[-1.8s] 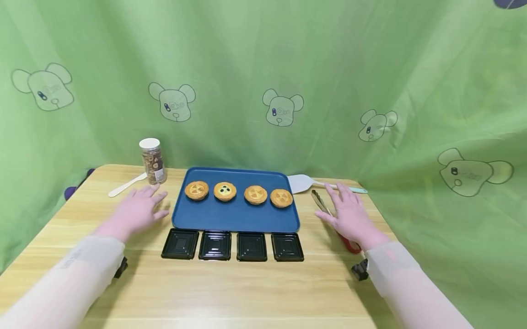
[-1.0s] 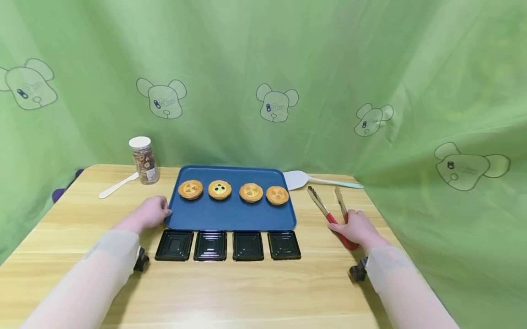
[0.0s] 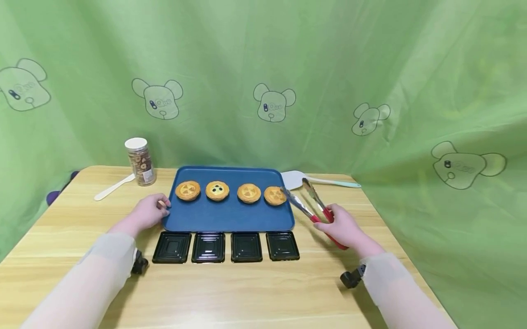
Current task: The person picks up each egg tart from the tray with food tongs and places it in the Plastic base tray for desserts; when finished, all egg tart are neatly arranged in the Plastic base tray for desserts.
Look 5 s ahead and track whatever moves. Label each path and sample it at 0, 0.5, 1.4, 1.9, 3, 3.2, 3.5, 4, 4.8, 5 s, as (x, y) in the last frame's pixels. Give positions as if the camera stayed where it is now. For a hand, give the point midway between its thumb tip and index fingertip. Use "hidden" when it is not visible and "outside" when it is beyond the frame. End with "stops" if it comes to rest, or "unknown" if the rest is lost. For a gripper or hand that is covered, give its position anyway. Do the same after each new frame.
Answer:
metal tongs with red handles: (315, 211) (301, 212) (302, 209) (316, 224) (318, 247) (318, 248) (321, 247) (314, 225) (272, 198) (270, 198)
egg tart with fruit pieces: (275, 196) (275, 196) (277, 195) (284, 210) (284, 241) stops
right hand: (332, 215) (317, 216) (319, 213) (333, 230) (338, 249) (339, 249) (341, 248) (334, 226) (292, 200) (291, 200)

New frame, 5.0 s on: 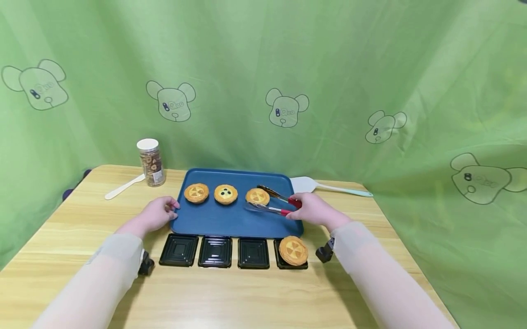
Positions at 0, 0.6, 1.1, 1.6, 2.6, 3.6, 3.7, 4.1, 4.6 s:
metal tongs with red handles: (279, 204) (281, 204) (283, 205) (284, 226) (284, 248) (286, 212) (284, 207) (261, 197) (252, 197)
egg tart with fruit pieces: (258, 197) (258, 197) (256, 199) (251, 222) (252, 249) stops
right hand: (300, 207) (300, 206) (302, 207) (306, 227) (307, 246) (306, 217) (304, 208) (281, 198) (271, 199)

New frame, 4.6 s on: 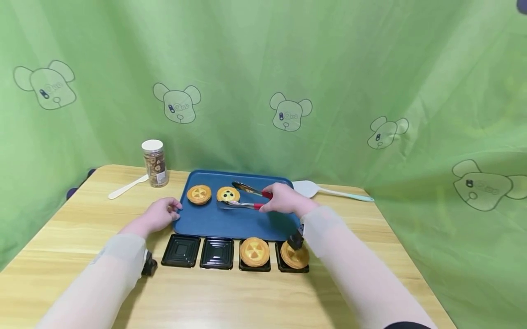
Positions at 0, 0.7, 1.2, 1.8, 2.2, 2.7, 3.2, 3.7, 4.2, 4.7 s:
metal tongs with red handles: (254, 199) (251, 200) (250, 203) (249, 230) (250, 240) (248, 243) (248, 242) (246, 212) (229, 193) (219, 198)
egg tart with blueberries: (228, 196) (228, 196) (222, 201) (216, 233) (218, 245) (218, 249) stops
right hand: (273, 201) (269, 201) (270, 204) (272, 229) (273, 237) (272, 241) (272, 241) (268, 212) (248, 194) (238, 199)

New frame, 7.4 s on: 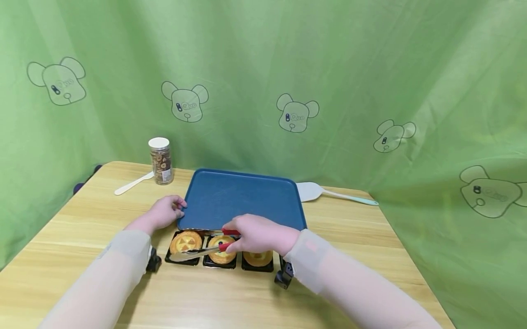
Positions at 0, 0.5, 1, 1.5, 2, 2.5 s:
metal tongs with red handles: (215, 240) (213, 240) (217, 229) (287, 180) (351, 208) (349, 227)
right hand: (237, 238) (234, 238) (240, 228) (307, 187) (365, 212) (363, 232)

